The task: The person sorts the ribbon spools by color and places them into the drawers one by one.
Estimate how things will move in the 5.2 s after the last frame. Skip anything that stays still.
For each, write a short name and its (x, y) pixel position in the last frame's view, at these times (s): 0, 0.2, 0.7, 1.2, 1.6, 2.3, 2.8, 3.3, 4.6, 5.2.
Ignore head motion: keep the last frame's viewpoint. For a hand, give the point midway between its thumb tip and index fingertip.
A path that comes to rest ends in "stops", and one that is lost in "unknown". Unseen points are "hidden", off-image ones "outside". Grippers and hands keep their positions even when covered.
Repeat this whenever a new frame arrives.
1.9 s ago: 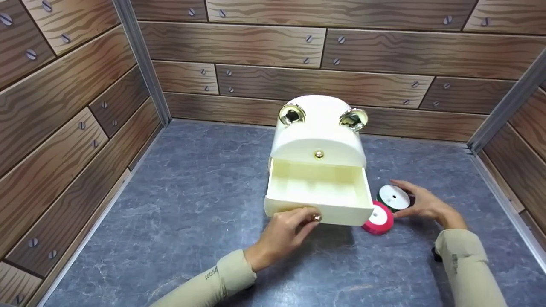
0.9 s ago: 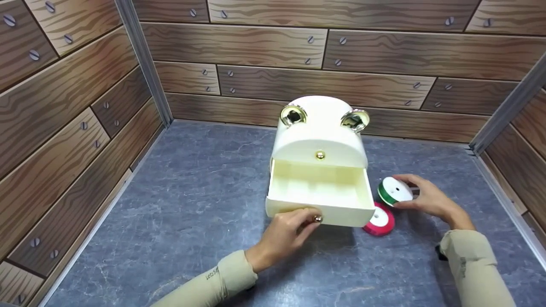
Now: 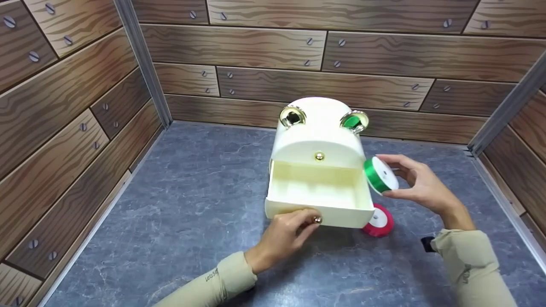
green ribbon spool: (381, 176) (371, 177) (350, 183) (339, 189) (337, 189) (322, 194) (322, 194) (322, 194) (322, 194) (321, 189)
right hand: (384, 179) (375, 181) (353, 188) (343, 193) (341, 194) (341, 195) (341, 190) (353, 165) (353, 136) (353, 136)

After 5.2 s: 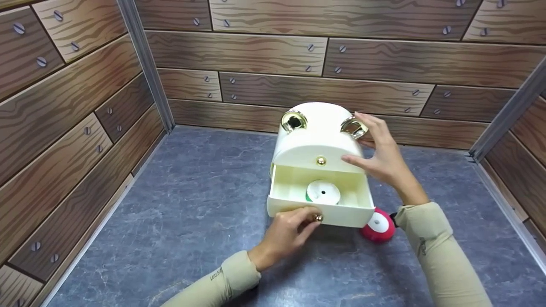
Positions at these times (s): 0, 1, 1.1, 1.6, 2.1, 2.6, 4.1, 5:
green ribbon spool: (322, 194) (322, 178) (322, 176) (322, 172) hidden hidden hidden hidden
cream rectangular drawer with gold knob: (320, 211) (320, 194) (320, 193) (319, 187) (318, 181) stops
left hand: (328, 222) (328, 202) (327, 200) (327, 195) (327, 188) (326, 187) (322, 209) (322, 205)

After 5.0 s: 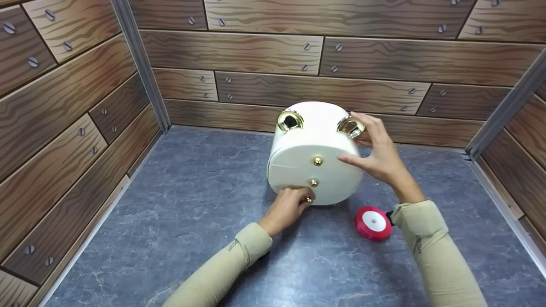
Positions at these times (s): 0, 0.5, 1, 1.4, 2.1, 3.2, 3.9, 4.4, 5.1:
cream half-round drawer with gold knob: (311, 198) (311, 198) (311, 203) (311, 208) (311, 217) (311, 226) stops
left hand: (319, 204) (319, 205) (319, 211) (319, 216) (319, 225) (319, 234) stops

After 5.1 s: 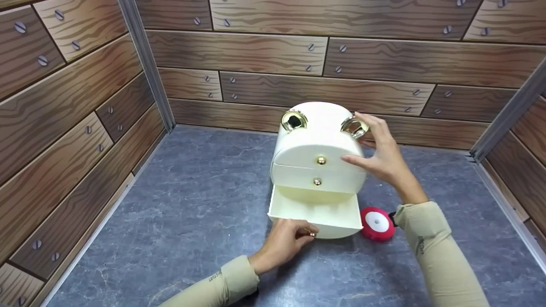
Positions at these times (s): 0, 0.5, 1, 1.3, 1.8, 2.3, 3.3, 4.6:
red ribbon spool: (376, 223) (376, 223) (376, 223) (376, 223) (377, 224) (378, 224) (378, 205) (355, 209)
right hand: (354, 141) (357, 140) (373, 169) (375, 205) (379, 227) (379, 226) (383, 207) (360, 213)

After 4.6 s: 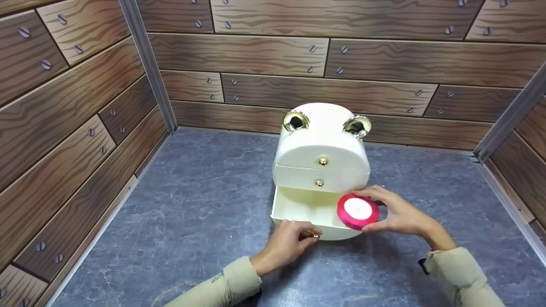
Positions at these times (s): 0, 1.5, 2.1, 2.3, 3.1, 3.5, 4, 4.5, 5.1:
red ribbon spool: (357, 211) (309, 212) (309, 212) (309, 212) (309, 211) (307, 203) (308, 200) (308, 197) (308, 194)
cream half-round drawer with gold knob: (317, 231) (318, 230) (318, 231) (318, 230) (317, 229) (315, 221) (317, 216) (317, 211) (317, 209)
left hand: (325, 238) (326, 238) (326, 238) (326, 238) (326, 237) (324, 228) (325, 223) (325, 218) (325, 216)
right hand: (362, 214) (373, 177) (357, 136) stops

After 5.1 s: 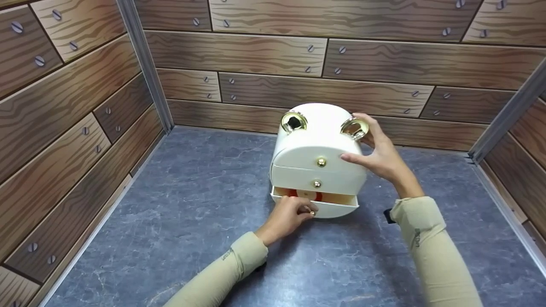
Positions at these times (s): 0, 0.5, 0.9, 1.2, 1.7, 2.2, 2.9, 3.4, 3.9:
left hand: (322, 216) (323, 214) (322, 211) (323, 209) (323, 207) stops

